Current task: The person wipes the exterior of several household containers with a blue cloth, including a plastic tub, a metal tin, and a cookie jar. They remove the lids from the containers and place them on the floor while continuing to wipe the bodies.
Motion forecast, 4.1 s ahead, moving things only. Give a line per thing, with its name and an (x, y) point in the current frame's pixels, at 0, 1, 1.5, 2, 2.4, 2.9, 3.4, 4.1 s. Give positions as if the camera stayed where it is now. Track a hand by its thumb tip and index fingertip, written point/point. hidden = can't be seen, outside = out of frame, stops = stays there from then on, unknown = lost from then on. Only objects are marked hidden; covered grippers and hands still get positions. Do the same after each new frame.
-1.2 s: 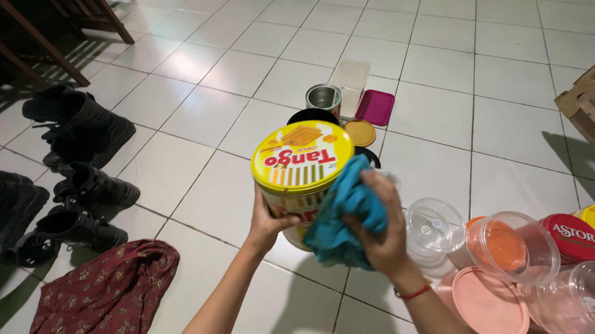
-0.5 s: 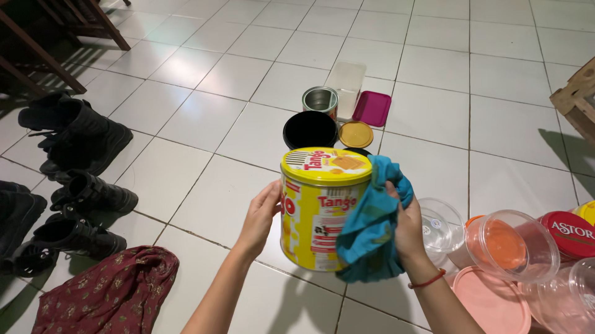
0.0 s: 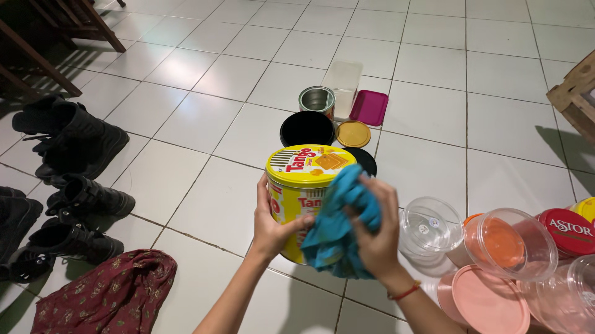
yellow Tango wafer tin: (307, 199) (303, 203) (329, 203) (307, 196) (315, 214) (288, 206) (286, 201) (307, 213)
blue cloth: (342, 225) (347, 220) (386, 222) (353, 225) (395, 197) (336, 244) (326, 232) (359, 218)
left hand: (308, 219)/(278, 172) (285, 223)/(281, 176) (276, 190)/(286, 176) (293, 234)/(282, 179) (310, 265)/(301, 185) (299, 252)/(280, 185) (299, 247)/(302, 193) (316, 224)/(270, 182)
right hand: (351, 208)/(362, 180) (358, 206)/(365, 178) (394, 187)/(383, 175) (357, 210)/(372, 179) (390, 170)/(390, 160) (329, 228)/(326, 208) (323, 228)/(325, 201) (365, 191)/(364, 177)

